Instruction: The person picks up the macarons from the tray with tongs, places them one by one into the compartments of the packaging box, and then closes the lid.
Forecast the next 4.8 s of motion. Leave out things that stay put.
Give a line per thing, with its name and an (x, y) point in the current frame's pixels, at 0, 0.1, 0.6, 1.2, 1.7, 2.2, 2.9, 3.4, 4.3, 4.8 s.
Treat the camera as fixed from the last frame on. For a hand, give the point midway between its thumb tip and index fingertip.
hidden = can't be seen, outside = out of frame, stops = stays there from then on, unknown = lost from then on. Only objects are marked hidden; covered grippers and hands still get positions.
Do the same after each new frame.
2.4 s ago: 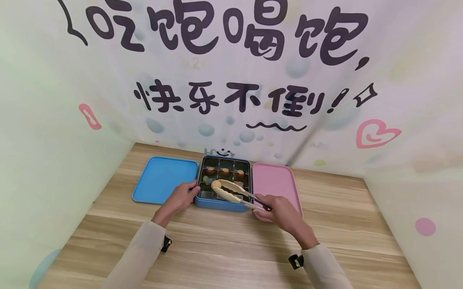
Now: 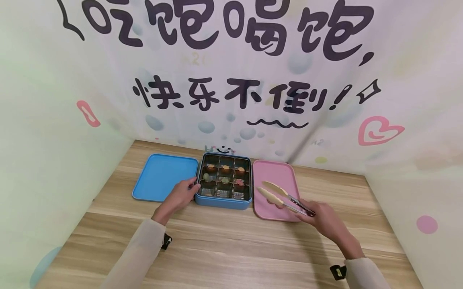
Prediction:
metal tongs with cream tips: (287, 201) (289, 204) (291, 207) (289, 202) (281, 196) (267, 194) (248, 195) (247, 193) (280, 197) (293, 203)
orange macaron: (271, 200) (271, 200) (270, 197) (265, 189) (258, 184) (243, 181) (223, 186) (222, 193) stops
right hand: (295, 207) (298, 209) (300, 213) (298, 208) (289, 203) (275, 200) (256, 202) (256, 200) (287, 205) (301, 210)

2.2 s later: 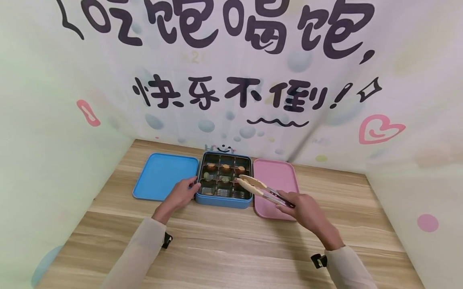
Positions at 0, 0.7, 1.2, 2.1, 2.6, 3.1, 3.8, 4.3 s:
metal tongs with cream tips: (267, 193) (248, 194) (248, 192) (280, 196) (293, 202) (307, 210) (308, 215) (304, 210)
orange macaron: (243, 180) (224, 185) (223, 192) stops
right hand: (275, 199) (257, 201) (256, 199) (287, 204) (301, 209) (315, 217) (318, 220) (313, 217)

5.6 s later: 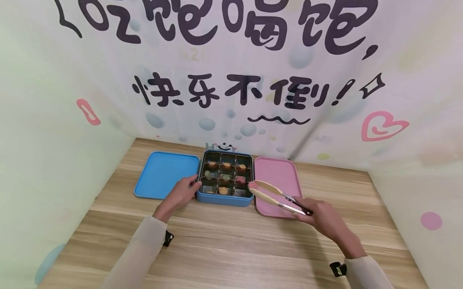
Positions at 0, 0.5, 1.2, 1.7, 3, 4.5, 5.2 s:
metal tongs with cream tips: (282, 201) (276, 199) (280, 197) (291, 191) (329, 197) (324, 203) (324, 205)
pink macaron: (253, 185) (244, 189) (240, 193) stops
right hand: (292, 206) (285, 205) (288, 203) (297, 201) (324, 208) (320, 216) (318, 217)

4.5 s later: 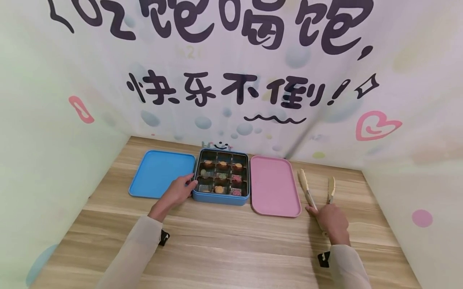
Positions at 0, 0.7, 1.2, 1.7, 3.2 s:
left hand: (195, 176) (194, 176) (173, 168) (142, 160) (126, 164)
right hand: (315, 214) (313, 215) (316, 195) (279, 173) (188, 179)

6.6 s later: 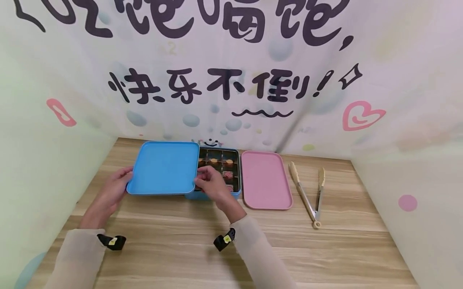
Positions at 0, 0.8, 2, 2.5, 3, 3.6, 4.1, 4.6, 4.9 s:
blue square box lid: (164, 168) (175, 167) (198, 166) (204, 164) (207, 156) (214, 151) (211, 157) (214, 158) (217, 157)
right hand: (195, 175) (206, 173) (228, 173) (234, 169) (239, 162) (247, 156) (243, 160) stops

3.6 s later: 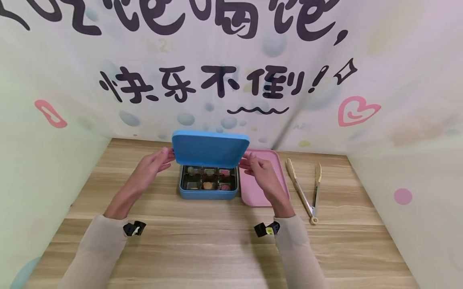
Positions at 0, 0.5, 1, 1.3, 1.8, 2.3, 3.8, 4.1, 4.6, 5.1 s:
blue square box lid: (210, 149) (207, 156) (210, 157) (213, 156) (211, 156) (209, 158) (209, 166) stops
left hand: (172, 149) (179, 152) (185, 151) (189, 153) unknown
right hand: (244, 153) (239, 158) (237, 158) (239, 157) (233, 156) (230, 158) (229, 172) (229, 175) stops

